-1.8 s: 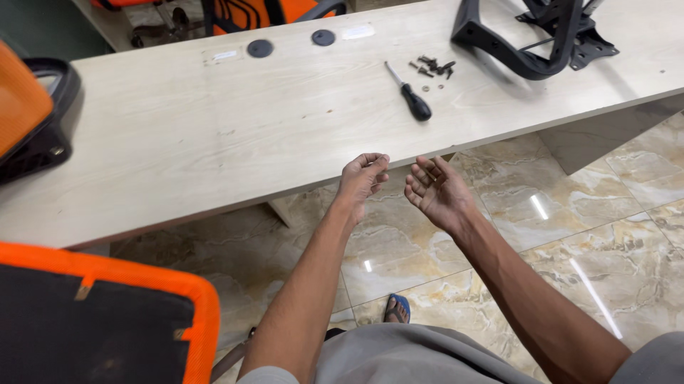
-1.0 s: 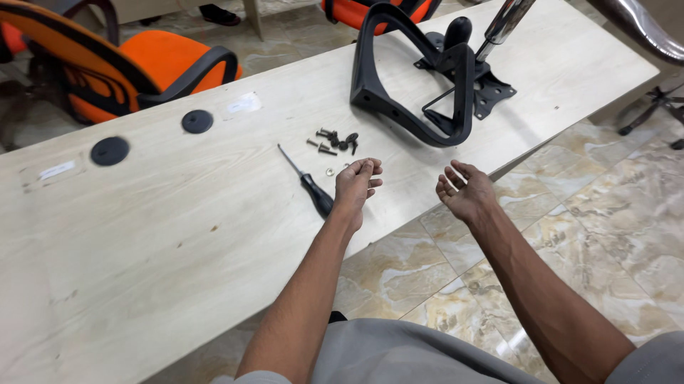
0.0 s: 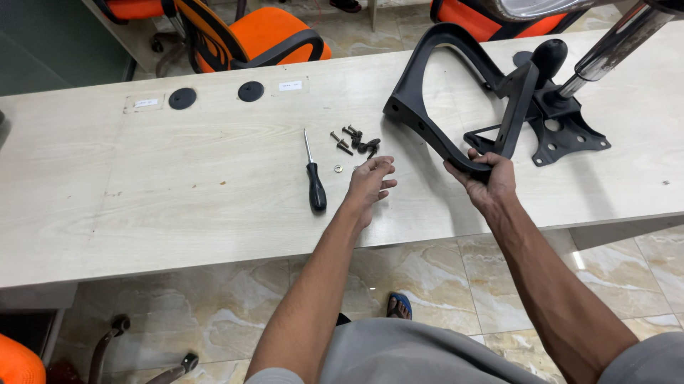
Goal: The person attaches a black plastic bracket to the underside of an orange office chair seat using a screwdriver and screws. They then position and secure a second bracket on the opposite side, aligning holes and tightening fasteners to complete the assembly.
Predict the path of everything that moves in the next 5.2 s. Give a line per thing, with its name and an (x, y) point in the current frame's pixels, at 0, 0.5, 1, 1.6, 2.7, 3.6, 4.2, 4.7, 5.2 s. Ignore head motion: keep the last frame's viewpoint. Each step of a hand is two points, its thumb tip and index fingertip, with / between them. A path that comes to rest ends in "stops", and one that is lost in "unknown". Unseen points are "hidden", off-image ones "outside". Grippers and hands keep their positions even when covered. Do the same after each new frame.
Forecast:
black plastic loop armrest: (462, 101) (444, 117) (340, 110) (83, 228) (11, 381) outside outside outside outside
orange chair seat with black underside: (16, 365) (16, 365) (16, 365) (16, 365) (16, 365) outside outside outside outside
left hand: (387, 163)/(393, 162) (334, 182)/(339, 174) (226, 196)/(242, 185) (66, 317)/(72, 327) outside outside outside outside outside
right hand: (478, 159)/(476, 155) (457, 176)/(453, 172) (349, 194)/(347, 194) (93, 315)/(86, 253) outside outside outside outside outside

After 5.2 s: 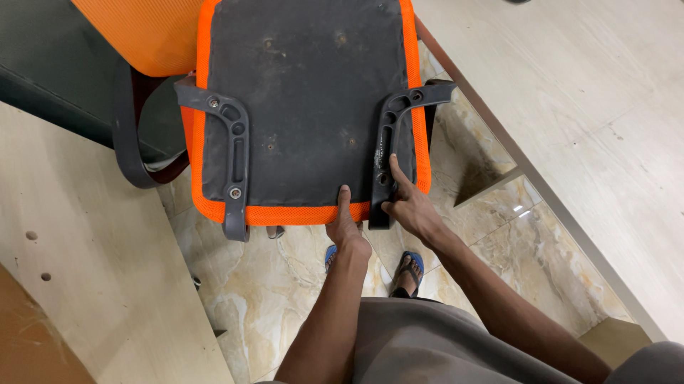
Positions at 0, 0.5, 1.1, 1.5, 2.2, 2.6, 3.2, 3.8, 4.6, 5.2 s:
black plastic loop armrest: (391, 139) (387, 134) (377, 128) (380, 133) (384, 136) (383, 135) (387, 137) (387, 134) (381, 147) (381, 148)
orange chair seat with black underside: (310, 102) (302, 103) (305, 103) (307, 107) (306, 108) (305, 109) (307, 108) (299, 104) (296, 109) (296, 111)
left hand: (345, 186)/(340, 192) (338, 186)/(340, 196) (341, 187)/(340, 197) (339, 189)/(342, 202) (339, 189)/(343, 202) (338, 191)/(342, 204) (340, 199)/(348, 213) (387, 103)/(375, 92) (377, 114)/(371, 107) (377, 115)/(371, 109)
right hand: (388, 207)/(398, 155) (361, 200)/(400, 166) (365, 203)/(391, 162) (388, 194)/(411, 172) (369, 216)/(405, 181) (370, 220)/(402, 185) (404, 182)/(403, 183) (398, 173)/(399, 179) (401, 175)/(400, 186) (402, 174)/(401, 186)

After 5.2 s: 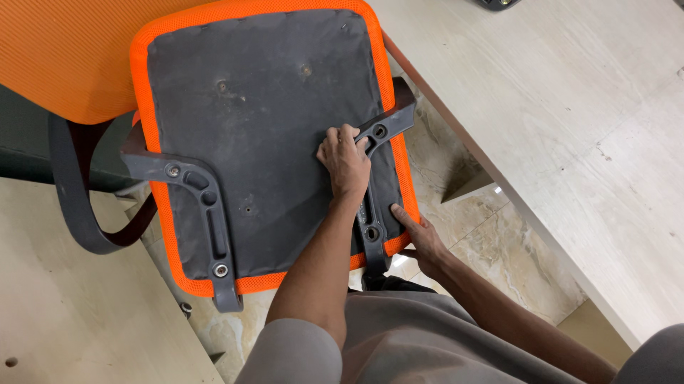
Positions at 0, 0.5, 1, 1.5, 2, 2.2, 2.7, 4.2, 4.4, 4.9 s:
orange chair seat with black underside: (270, 141) (277, 147) (282, 140) (286, 139) (286, 140) (284, 140) (275, 140) stops
left hand: (365, 139)/(357, 133) (361, 156)/(341, 134) (368, 216)/(347, 192) (369, 238)/(348, 205) (376, 243)/(352, 209) (374, 241)/(349, 209) (364, 139)/(357, 112) (365, 133)/(362, 119) stops
right hand: (398, 207)/(395, 212) (413, 200)/(399, 206) (413, 200)/(398, 206) (415, 201)/(402, 204) (415, 201)/(401, 204) (415, 201)/(402, 204) (412, 197)/(396, 203) stops

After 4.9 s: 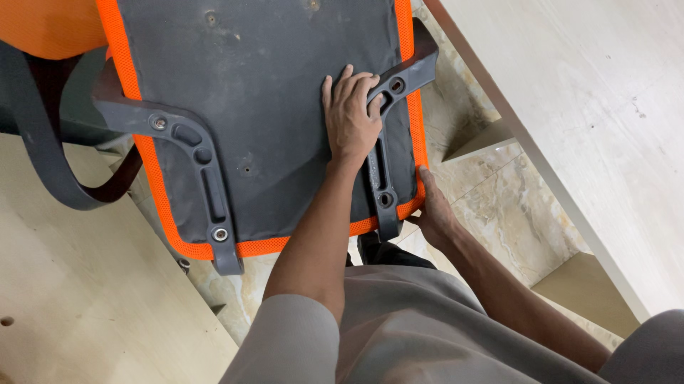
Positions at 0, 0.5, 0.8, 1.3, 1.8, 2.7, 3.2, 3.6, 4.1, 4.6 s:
black plastic loop armrest: (384, 135) (382, 138) (382, 137) (386, 137) (389, 129) (385, 109) (386, 116) (381, 92) (383, 104) (382, 97)
orange chair seat with black underside: (267, 102) (264, 105) (265, 106) (273, 104) (285, 95) (280, 83) (280, 94) (263, 84) (270, 90) (269, 84)
left hand: (380, 99)/(376, 80) (382, 102)/(374, 77) (381, 102)/(369, 74) (373, 105)/(361, 81) (366, 188)/(363, 201) (354, 190)/(350, 189) (363, 200)/(366, 196) (359, 178)/(365, 180) (361, 185)/(363, 191) (359, 183)/(359, 194)
right hand: (425, 169)/(408, 171) (428, 166)/(408, 168) (432, 165)/(406, 167) (438, 163)/(412, 165) (440, 161)/(412, 163) (429, 156)/(417, 155) (434, 158)/(422, 153) (430, 133)/(418, 126) (437, 143)/(422, 134) (437, 142)/(422, 134)

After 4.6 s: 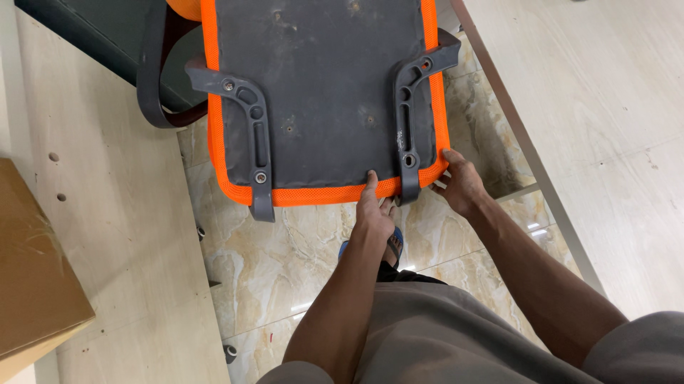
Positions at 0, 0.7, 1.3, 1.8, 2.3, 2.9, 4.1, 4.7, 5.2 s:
black plastic loop armrest: (407, 107) (420, 90) (419, 89) (418, 91) (422, 94) (410, 100) (391, 110) (395, 114) (398, 115)
orange chair seat with black underside: (324, 77) (327, 74) (326, 75) (325, 78) (328, 76) (327, 75) (302, 81) (307, 84) (309, 88)
left hand: (372, 171)/(372, 189) (389, 159)/(397, 172) (391, 156)/(392, 174) (390, 160)/(392, 172) (387, 165)/(390, 177) (298, 173)/(313, 182) (269, 186)/(284, 184) (285, 180)/(299, 185) (292, 181)/(305, 186)
right hand: (443, 151)/(434, 147) (458, 152)/(452, 142) (456, 158)/(448, 154) (454, 151)/(434, 157) (454, 151)/(436, 156) (444, 144)/(429, 154) (418, 157)/(408, 163) (423, 158)/(411, 163) (428, 158)/(413, 164)

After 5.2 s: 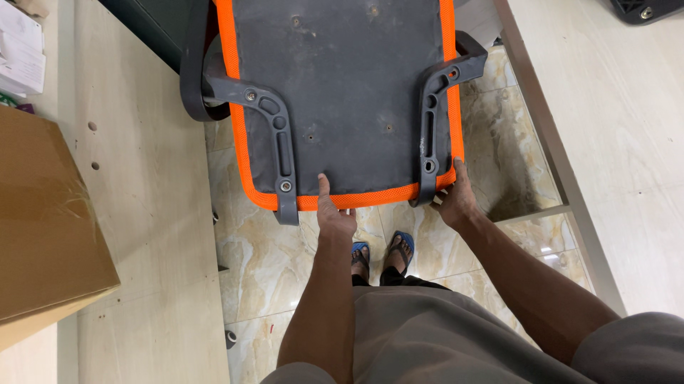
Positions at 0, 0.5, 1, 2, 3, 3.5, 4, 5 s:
black plastic loop armrest: (434, 114) (435, 106) (505, 144) (678, 208) outside outside (683, 136) (683, 136)
orange chair seat with black underside: (344, 83) (342, 81) (345, 68) (364, 71) (338, 49) (335, 67) (344, 81) (339, 79)
left hand: (321, 175)/(332, 181) (339, 170)/(343, 176) (385, 148)/(380, 158) (399, 143)/(384, 156) (428, 122)/(420, 132) (423, 127)/(421, 141) (413, 150)/(420, 163) (372, 177)/(365, 195)
right hand: (459, 160)/(441, 166) (413, 175)/(475, 154) (531, 156)/(542, 153) outside (607, 201)/(647, 199) (596, 192)/(605, 204) (490, 156)/(474, 152) (443, 162)/(430, 171)

